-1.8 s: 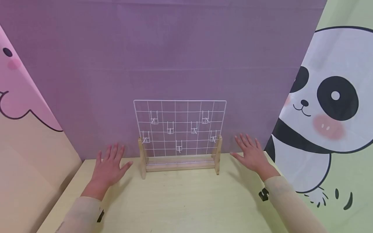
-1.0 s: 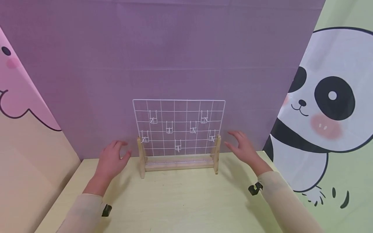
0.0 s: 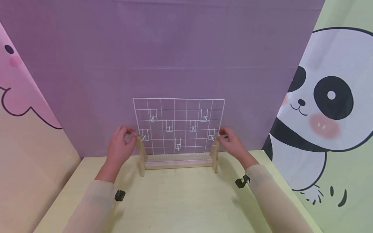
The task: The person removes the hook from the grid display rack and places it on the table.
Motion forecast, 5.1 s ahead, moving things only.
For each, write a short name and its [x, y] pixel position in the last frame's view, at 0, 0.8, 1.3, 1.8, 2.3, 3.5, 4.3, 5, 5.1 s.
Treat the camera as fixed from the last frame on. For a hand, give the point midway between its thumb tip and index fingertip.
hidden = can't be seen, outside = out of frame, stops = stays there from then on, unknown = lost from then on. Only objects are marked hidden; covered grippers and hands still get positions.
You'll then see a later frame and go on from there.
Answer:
white wire hook: [145, 136] [145, 136] [145, 136] [146, 135] [145, 135] [143, 133] [142, 136] [146, 146] [147, 151]
left hand: [132, 133] [137, 130] [140, 134] [141, 138] [141, 140] [136, 134] [134, 137] [137, 147] [138, 149]

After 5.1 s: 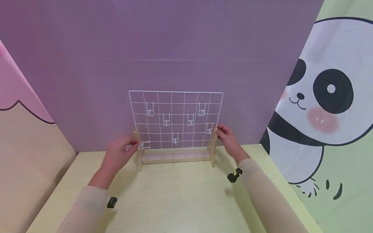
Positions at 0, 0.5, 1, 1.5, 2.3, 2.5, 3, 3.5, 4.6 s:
white wire hook: [144, 146] [147, 153] [148, 157] [150, 162] [150, 165] stops
left hand: [135, 144] [139, 151] [140, 159] [141, 163] [141, 166] [142, 167] [144, 170] [143, 172] [143, 166]

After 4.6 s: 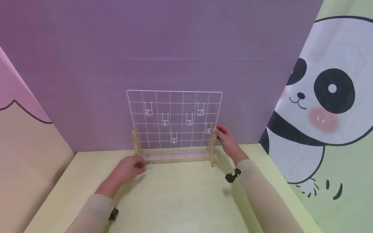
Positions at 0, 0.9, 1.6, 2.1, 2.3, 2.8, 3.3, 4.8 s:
white wire hook: [148, 110] [148, 110] [148, 110] [148, 110] [148, 110] [148, 110] [147, 108] [146, 125]
left hand: [142, 166] [140, 142] [139, 120] [143, 115] [144, 115] [143, 114] [141, 110] [139, 127]

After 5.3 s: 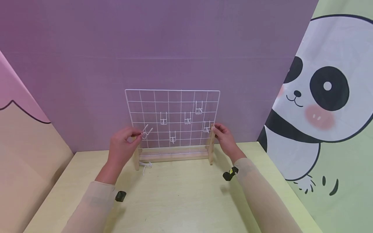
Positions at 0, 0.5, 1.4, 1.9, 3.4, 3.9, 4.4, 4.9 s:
white wire hook: [146, 133] [151, 140] [158, 149] [160, 154] [161, 164] stops
left hand: [138, 135] [142, 140] [151, 150] [152, 154] [153, 163] [153, 163] [154, 166] [153, 168]

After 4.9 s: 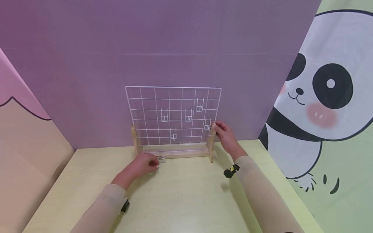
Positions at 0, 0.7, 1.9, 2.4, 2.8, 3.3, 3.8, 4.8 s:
white wire hook: [164, 117] [164, 117] [164, 117] [164, 117] [164, 117] [163, 116] [163, 113] [157, 118]
left hand: [154, 165] [153, 167] [156, 137] [160, 124] [161, 122] [159, 120] [156, 116] [149, 121]

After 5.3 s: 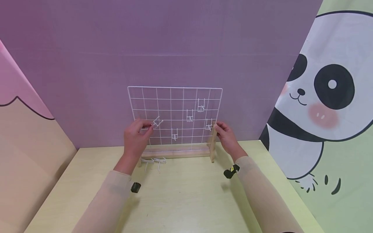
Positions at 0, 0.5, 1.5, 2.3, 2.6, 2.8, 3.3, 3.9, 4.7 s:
white wire hook: [157, 123] [157, 128] [159, 134] [164, 143] [168, 147] [169, 150] [174, 154] [176, 157] [176, 160]
left hand: [148, 125] [149, 130] [151, 136] [157, 144] [160, 147] [161, 149] [166, 153] [168, 156] [167, 159]

